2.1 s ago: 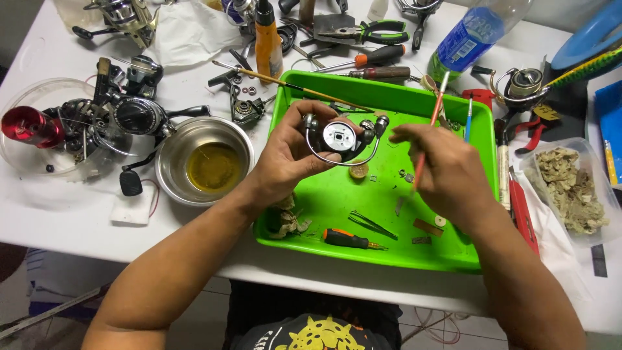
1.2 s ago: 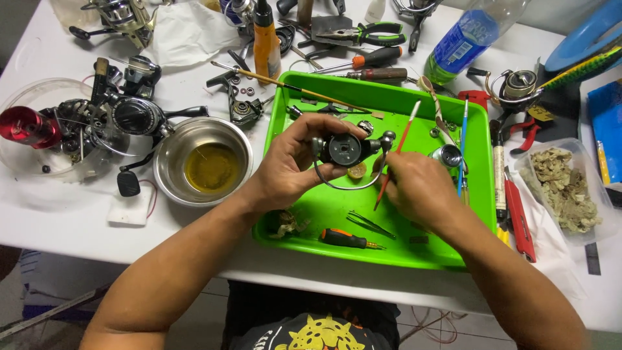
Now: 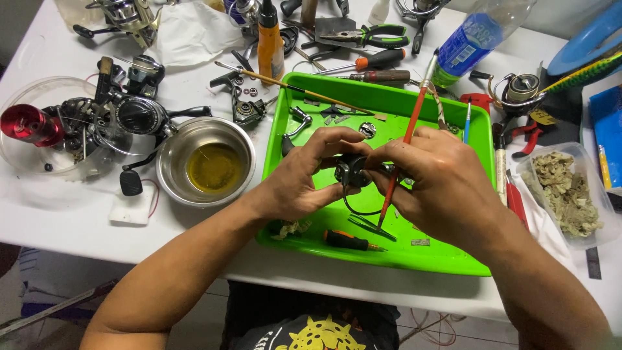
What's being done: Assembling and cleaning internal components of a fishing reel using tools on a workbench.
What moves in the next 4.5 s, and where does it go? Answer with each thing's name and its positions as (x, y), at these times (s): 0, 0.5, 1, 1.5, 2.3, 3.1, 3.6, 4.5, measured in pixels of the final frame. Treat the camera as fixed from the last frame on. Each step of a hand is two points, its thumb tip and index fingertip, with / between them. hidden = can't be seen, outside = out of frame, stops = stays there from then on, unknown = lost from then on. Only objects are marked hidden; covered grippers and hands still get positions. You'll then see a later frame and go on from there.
black fishing reel rotor with wire bail: (354, 173) (352, 173) (356, 172) (355, 173) (341, 143) (331, 152) (333, 154) (348, 180)
red-handled paintbrush: (407, 141) (405, 143) (418, 134) (411, 133) (451, 151) (416, 166) (416, 165) (455, 196)
left hand: (354, 188)/(359, 140) (356, 191)/(358, 139) (357, 191)/(358, 137) (357, 191)/(359, 139) (349, 165)/(335, 128) (354, 178)/(342, 121) (352, 187)/(343, 125) (361, 220)/(362, 154)
right hand: (372, 174)/(368, 159) (371, 177)/(369, 167) (372, 171)/(384, 160) (370, 172)/(384, 160) (431, 145)/(411, 146) (402, 159)/(391, 158) (401, 158)/(394, 158) (451, 195)/(425, 186)

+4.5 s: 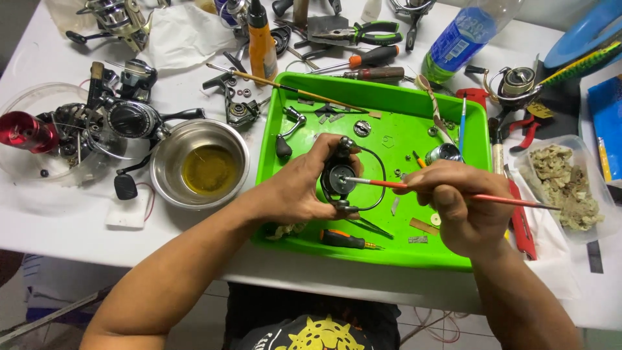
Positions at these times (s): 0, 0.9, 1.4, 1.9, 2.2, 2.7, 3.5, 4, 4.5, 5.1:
left hand: (355, 219)/(354, 152) (353, 224)/(357, 157) (352, 226)/(356, 156) (352, 226)/(357, 157) (352, 226)/(358, 158) (352, 226)/(357, 157) (351, 225)/(356, 159) stops
right hand: (443, 192)/(418, 183) (443, 190)/(417, 185) (446, 186)/(420, 184) (443, 186)/(421, 179) (440, 184)/(428, 178) (444, 185)/(429, 178) (436, 182)/(423, 177) (440, 186)/(422, 179) (440, 188)/(422, 185) (438, 190)/(420, 187)

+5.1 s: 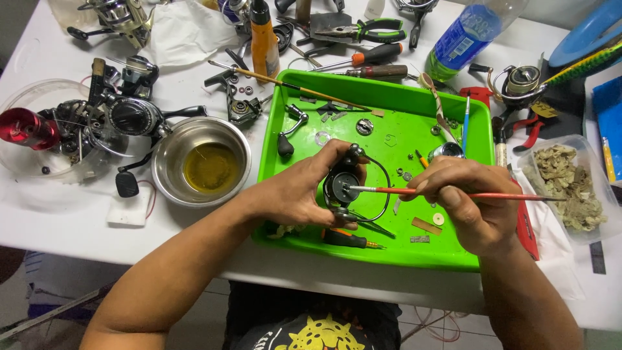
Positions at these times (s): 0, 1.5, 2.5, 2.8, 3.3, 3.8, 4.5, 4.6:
black fishing reel rotor with wire bail: (344, 186) (324, 140) (340, 169) (340, 172) (341, 175) stops
red-handled paintbrush: (455, 193) (412, 157) (454, 186) (448, 186) (448, 187) (451, 185) (458, 185) (458, 185)
left hand: (351, 229)/(361, 159) (349, 170)/(326, 114) (355, 204)/(351, 143) (354, 207)/(355, 147) (353, 209)/(357, 151) (354, 210)/(358, 151) (350, 209)/(360, 154) (349, 209)/(360, 154)
right hand: (442, 190)/(423, 186) (397, 153)/(387, 163) (451, 181)/(429, 179) (441, 181)/(422, 179) (440, 182)/(421, 180) (442, 180)/(423, 178) (448, 178)/(429, 177) (448, 179)/(430, 177)

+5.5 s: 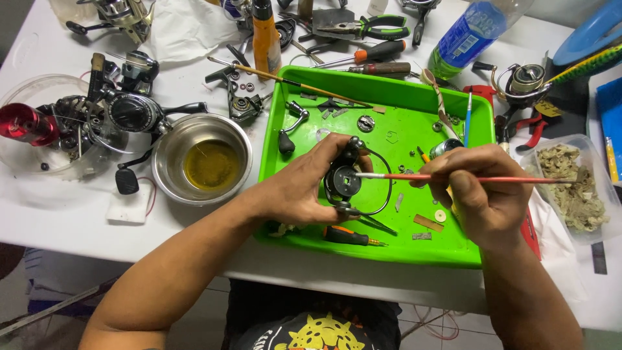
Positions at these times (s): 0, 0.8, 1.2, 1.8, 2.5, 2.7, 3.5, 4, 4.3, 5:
black fishing reel rotor with wire bail: (345, 180) (344, 181) (344, 183) (345, 184) (346, 186) (345, 186) (346, 187) (341, 167) (327, 138) (320, 140)
red-handled paintbrush: (463, 179) (457, 185) (457, 187) (461, 183) (463, 182) (462, 182) (465, 183) (536, 143) (470, 114) (425, 181)
left hand: (348, 213)/(364, 156) (353, 218)/(364, 160) (351, 219)/(364, 160) (347, 218)/(364, 160) (339, 218)/(365, 160) (339, 218)/(365, 160) (336, 217)/(366, 160) (357, 204)/(355, 138) (352, 169)/(332, 110) (354, 171)/(322, 107)
right hand: (456, 178)/(439, 170) (443, 184)/(428, 182) (443, 185)/(427, 184) (454, 179)/(439, 177) (454, 176)/(439, 176) (454, 176)/(440, 176) (455, 176)/(438, 176) (557, 147)/(528, 134) (463, 142)/(463, 96) (427, 206)/(418, 189)

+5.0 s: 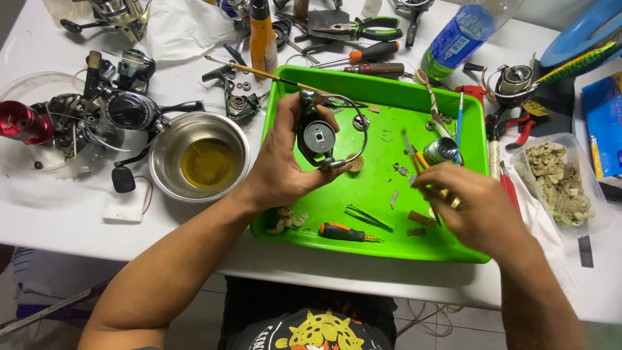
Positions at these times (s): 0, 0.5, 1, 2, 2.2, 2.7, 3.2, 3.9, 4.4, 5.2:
black fishing reel rotor with wire bail: (319, 136) (330, 149) (336, 162) (345, 174) (345, 175) (348, 175) (347, 171) (354, 155) (355, 161) (355, 165)
red-handled paintbrush: (421, 177) (394, 195) (396, 197) (405, 201) stops
left hand: (352, 167)/(321, 104) (353, 178)/(334, 119) (356, 196)/(346, 126) (352, 202)/(346, 104) (350, 207)/(345, 106) (355, 211)/(350, 109) (355, 205)/(353, 135) (356, 178)/(356, 150) (350, 181)/(352, 166) (353, 181)/(356, 163)
right hand: (422, 202)/(414, 185) (398, 212)/(396, 197) (391, 215)/(395, 188) (350, 212)/(358, 122) (353, 212)/(353, 119) (358, 215)/(384, 105) (377, 196)/(384, 139) (380, 160)/(387, 156) (398, 128)/(373, 133) (392, 134)/(378, 138)

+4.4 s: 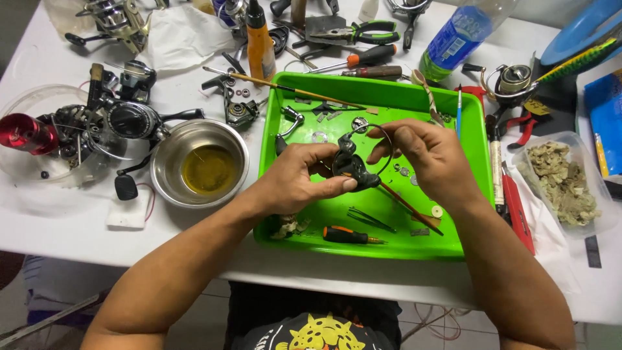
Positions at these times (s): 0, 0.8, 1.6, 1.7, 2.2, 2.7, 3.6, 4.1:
black fishing reel rotor with wire bail: (353, 165) (352, 169) (351, 168) (348, 163) (340, 150) (353, 168) (359, 184) (371, 163)
left hand: (348, 185)/(350, 170) (350, 185)/(353, 167) (347, 188)/(350, 169) (347, 181)/(347, 165) (331, 147)/(338, 161) (332, 150)/(355, 182) (337, 145)/(341, 219) (333, 161)/(332, 137)
right hand: (394, 131)/(370, 136) (389, 137)/(375, 142) (386, 143)/(380, 131) (399, 136)/(377, 138) (398, 146)/(376, 136) (359, 200)/(365, 170) (359, 198)/(350, 161) (361, 182)/(357, 146)

